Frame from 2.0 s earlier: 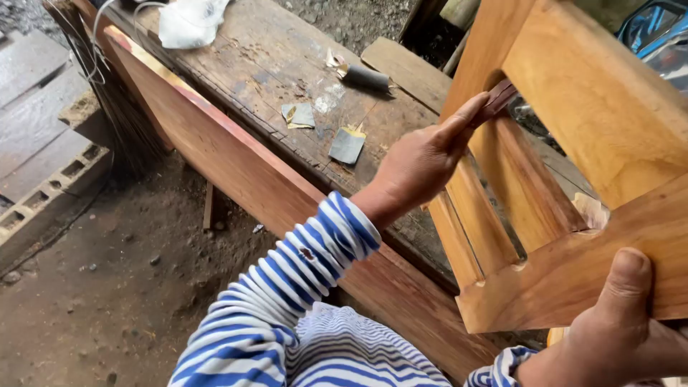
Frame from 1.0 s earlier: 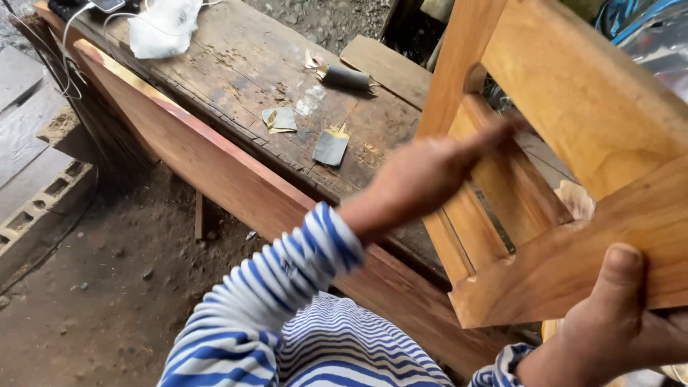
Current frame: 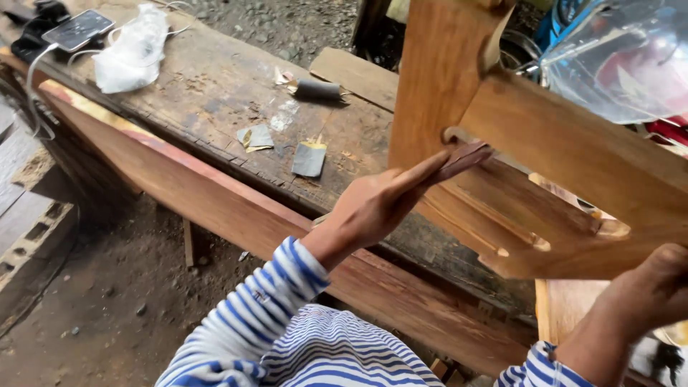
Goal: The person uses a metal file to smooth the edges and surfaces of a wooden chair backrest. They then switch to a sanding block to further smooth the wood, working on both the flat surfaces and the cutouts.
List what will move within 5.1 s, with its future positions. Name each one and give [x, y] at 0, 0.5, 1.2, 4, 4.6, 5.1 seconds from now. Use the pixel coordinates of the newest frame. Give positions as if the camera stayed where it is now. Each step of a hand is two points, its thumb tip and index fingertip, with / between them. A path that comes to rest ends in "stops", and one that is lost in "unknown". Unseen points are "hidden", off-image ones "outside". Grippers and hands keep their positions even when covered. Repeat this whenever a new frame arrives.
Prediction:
slatted wooden chair backrest: [527, 177] [567, 199] [607, 171] hidden [677, 282] [645, 275]
metal file wrapped in reddish sandpaper: [430, 177] [395, 90] [455, 66] [464, 273] [489, 265] [540, 296]
left hand: [414, 188]/[439, 153] [407, 114]/[400, 102] [466, 76]/[463, 77] [455, 289]/[464, 250] [515, 258]/[557, 223] [589, 300]/[596, 261]
right hand: [676, 256]/[671, 277] outside [655, 233]/[680, 246] unknown

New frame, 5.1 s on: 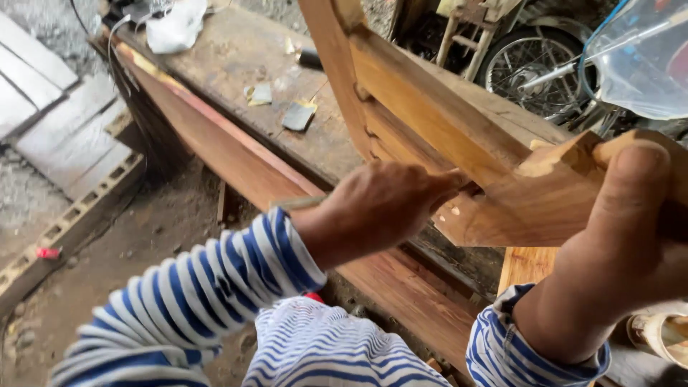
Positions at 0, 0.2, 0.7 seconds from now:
metal file wrapped in reddish sandpaper: [392, 193] [326, 138] [370, 180]
left hand: [433, 199]/[457, 169] [373, 143]/[390, 122] [411, 175]/[437, 162]
right hand: [652, 151]/[612, 160] [648, 161]/[599, 169] [629, 179]/[595, 179]

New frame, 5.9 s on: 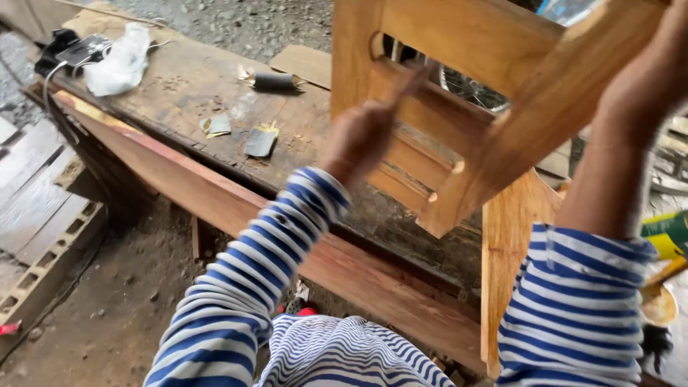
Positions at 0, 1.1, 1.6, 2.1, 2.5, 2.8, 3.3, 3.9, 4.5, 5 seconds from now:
slatted wooden chair backrest: hidden hidden [416, 132] [430, 132] [437, 132] [391, 96] [364, 155] [358, 153] stops
metal file wrapped in reddish sandpaper: [396, 99] [414, 159] [450, 168] [352, 104] [333, 115] [278, 84] [310, 172] [314, 184] [306, 180] [321, 164]
left hand: [373, 117]/[412, 76] [386, 165]/[437, 124] [425, 212]/[437, 191] [346, 125]/[345, 86] [325, 140]/[326, 99] [280, 111]/[269, 62] [304, 184]/[312, 161] [312, 193]/[316, 173] [309, 188]/[313, 159] [320, 176]/[318, 148]

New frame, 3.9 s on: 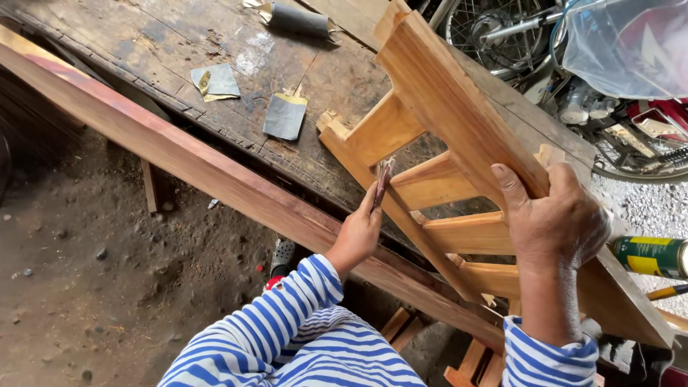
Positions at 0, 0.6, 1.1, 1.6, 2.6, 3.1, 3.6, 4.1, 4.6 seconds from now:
slatted wooden chair backrest: [473, 193] [471, 193] [470, 195] [468, 201] [472, 207] [472, 196] [465, 204] [473, 224] [470, 215]
metal file wrapped in reddish sandpaper: [378, 196] [381, 199] [416, 193] [409, 202] [372, 195] [382, 188] [392, 250] [379, 247] [337, 236]
left hand: [378, 209]/[378, 179] [385, 211]/[391, 173] [414, 209]/[413, 170] [410, 216]/[407, 177] [348, 223]/[383, 180] [386, 193]/[386, 173] [427, 197]/[428, 196] [399, 200]/[401, 190] [336, 252]/[341, 226]
right hand: [493, 166]/[544, 184] [491, 162]/[544, 166] [486, 165]/[543, 183] [485, 166]/[543, 191] [473, 171]/[534, 202] [479, 163]/[539, 195] [468, 180]/[526, 206] [465, 191]/[523, 214] [476, 179]/[529, 204]

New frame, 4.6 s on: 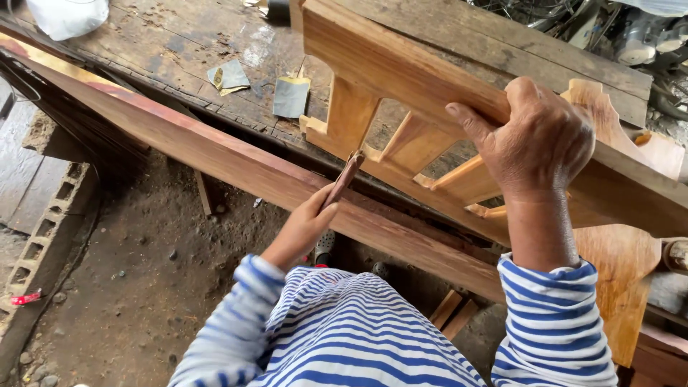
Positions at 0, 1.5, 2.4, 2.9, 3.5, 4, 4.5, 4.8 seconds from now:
slatted wooden chair backrest: [451, 145] [490, 110] [466, 104] [467, 116] [458, 111] [463, 96] [462, 99] [465, 108]
metal file wrapped in reddish sandpaper: [337, 193] outside outside outside [451, 8] [449, 7] [441, 15] [439, 22]
left hand: [335, 208]/[340, 185] outside outside [449, 2]/outside [449, 9]/outside [443, 10]/outside [438, 18]/outside [436, 26]/outside
right hand: [449, 104]/[513, 122] [389, 150]/[389, 127] [382, 165]/[384, 141] [378, 175]/[378, 148] [356, 180]/[364, 159] [439, 135]/[481, 129] [395, 175]/[438, 163] [384, 194]/[425, 173]

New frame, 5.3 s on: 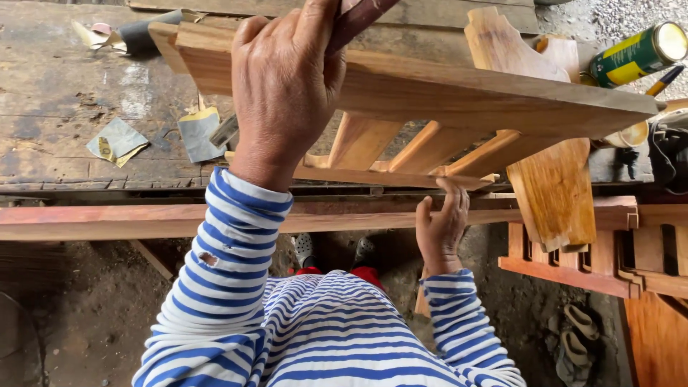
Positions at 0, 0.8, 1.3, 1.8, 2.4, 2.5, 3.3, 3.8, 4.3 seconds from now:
slatted wooden chair backrest: [414, 124] [407, 122] [407, 123] [405, 129] [398, 99] [401, 97] [372, 126] [376, 128] [363, 137]
metal file wrapped in reddish sandpaper: [335, 38] [332, 46] [335, 54] [345, 71] [242, 131] [255, 128] [262, 144] [272, 145] [240, 139]
left hand: [331, 38]/[334, 2] [328, 46]/outside [341, 51]/[336, 16] [328, 72]/[330, 43] [248, 123]/[250, 122] [261, 130]/[261, 125] [272, 140]/[265, 143] [279, 148]/[274, 156] [252, 142]/[243, 146]
right hand: [430, 198]/[437, 180] [455, 160]/[499, 153] [505, 137]/[563, 132] [459, 164]/[503, 161] [452, 144]/[497, 141] [452, 142]/[496, 138] [431, 139]/[468, 136] [436, 137]/[475, 132] [422, 153]/[459, 144]

